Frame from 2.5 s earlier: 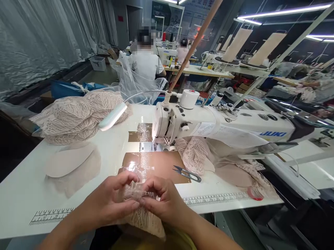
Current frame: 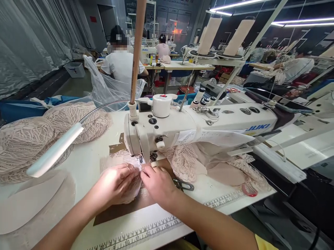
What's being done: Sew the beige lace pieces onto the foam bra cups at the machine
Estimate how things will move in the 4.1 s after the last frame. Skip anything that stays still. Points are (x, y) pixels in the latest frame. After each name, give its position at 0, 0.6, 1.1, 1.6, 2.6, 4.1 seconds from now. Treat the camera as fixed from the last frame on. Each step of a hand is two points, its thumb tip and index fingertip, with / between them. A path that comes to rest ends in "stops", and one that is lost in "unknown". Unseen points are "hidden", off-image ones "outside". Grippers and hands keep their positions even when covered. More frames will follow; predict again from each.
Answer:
foam bra cup with beige lace: (125, 182) (126, 175) (122, 167) (121, 184) (129, 209) (129, 188)
left hand: (138, 178)/(143, 179) (137, 169)/(140, 170) (134, 166)/(136, 167) (123, 194)/(139, 186) (115, 165)/(109, 169) (131, 185)/(139, 177)
right hand: (146, 176)/(143, 176) (147, 170)/(141, 165) (152, 173)/(144, 169) (151, 176)/(141, 174) (152, 181)/(145, 183) (153, 171)/(148, 171)

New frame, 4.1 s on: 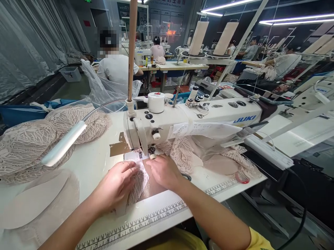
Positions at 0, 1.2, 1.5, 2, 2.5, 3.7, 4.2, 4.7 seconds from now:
foam bra cup with beige lace: (130, 182) (117, 184) (117, 184) (121, 183) (123, 178) (112, 157) (124, 185) (126, 188)
left hand: (133, 178)/(140, 171) (143, 188)/(147, 181) (143, 187)/(148, 182) (132, 179)/(142, 172) (130, 172)/(142, 165) (134, 160)/(140, 159) (131, 165)/(133, 164) (136, 170)/(142, 164)
right hand: (152, 165)/(148, 166) (159, 191)/(150, 189) (160, 185)/(150, 183) (160, 187)/(153, 187) (154, 180)/(151, 183) (151, 167)/(141, 162) (150, 166)/(144, 165) (149, 167)/(146, 169)

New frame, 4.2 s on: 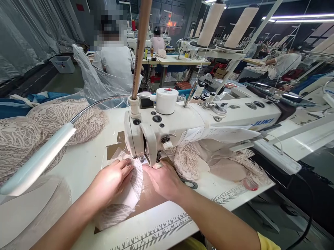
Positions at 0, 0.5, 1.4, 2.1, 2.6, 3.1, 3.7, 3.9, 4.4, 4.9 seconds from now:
foam bra cup with beige lace: (123, 194) (125, 198) (125, 194) (124, 183) (121, 174) (119, 167) (116, 164) (115, 163) (122, 169) (117, 171)
left hand: (131, 172)/(133, 170) (136, 177)/(143, 169) (135, 177)/(142, 171) (131, 175)/(142, 167) (136, 172)/(142, 170) (135, 168)/(137, 169) (138, 176)/(142, 172) (139, 175)/(142, 171) (115, 180)/(117, 176) (124, 185)/(128, 181)
right hand: (152, 172)/(145, 170) (151, 173)/(148, 175) (151, 179)/(150, 181) (151, 173)/(143, 168) (150, 173)/(142, 168) (150, 172)/(142, 167) (152, 175)/(143, 171) (151, 174)/(143, 169) (148, 175)/(142, 172) (140, 176)/(141, 179)

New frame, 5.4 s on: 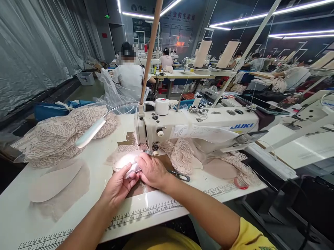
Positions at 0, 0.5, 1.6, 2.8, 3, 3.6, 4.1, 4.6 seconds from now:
foam bra cup with beige lace: (126, 161) (127, 164) (126, 156) stops
left hand: (131, 165)/(132, 165) (118, 189)/(113, 197) (137, 168)/(135, 173) (137, 166)/(136, 167) (137, 162)/(135, 166) (137, 163)/(137, 166) (138, 166)/(142, 164) (137, 165)/(139, 167)
right hand: (140, 169)/(137, 162) (143, 184)/(142, 185) (150, 168)/(147, 171) (151, 166)/(145, 166) (151, 166)/(147, 167) (151, 165)/(149, 167) (151, 166)/(144, 163) (152, 168)/(144, 163)

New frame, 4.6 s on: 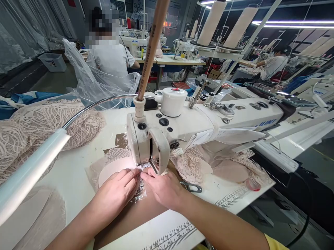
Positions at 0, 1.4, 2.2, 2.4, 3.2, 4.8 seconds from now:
foam bra cup with beige lace: (114, 170) (113, 172) (112, 172) (112, 173) (112, 170) (100, 160)
foam bra cup with lace and mesh: (26, 221) (26, 221) (26, 221) (26, 221) (26, 221) outside
left hand: (135, 183)/(137, 184) (139, 184)/(140, 181) (139, 181)/(140, 180) (140, 180)/(135, 185) (138, 182)/(141, 178) outside
right hand: (154, 182)/(143, 178) (155, 176)/(146, 169) (155, 180)/(145, 174) (155, 177)/(145, 169) (156, 179)/(144, 172) (154, 179)/(144, 176)

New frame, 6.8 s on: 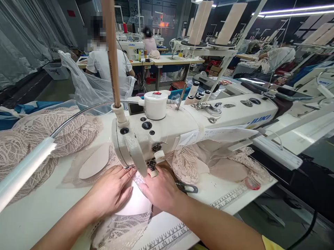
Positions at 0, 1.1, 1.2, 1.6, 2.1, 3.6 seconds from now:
foam bra cup with lace and mesh: (128, 205) (118, 202) (117, 202) (117, 202) (114, 201) (110, 192)
left hand: (130, 183)/(135, 174) (134, 182)/(135, 184) (133, 181)/(134, 186) (135, 181)/(136, 182) (137, 186)/(142, 181) (135, 189)/(141, 178)
right hand: (142, 183)/(146, 182) (148, 179)/(143, 181) (147, 180)/(143, 183) (149, 188)/(145, 189) (149, 182)/(139, 183) (147, 178)/(140, 174)

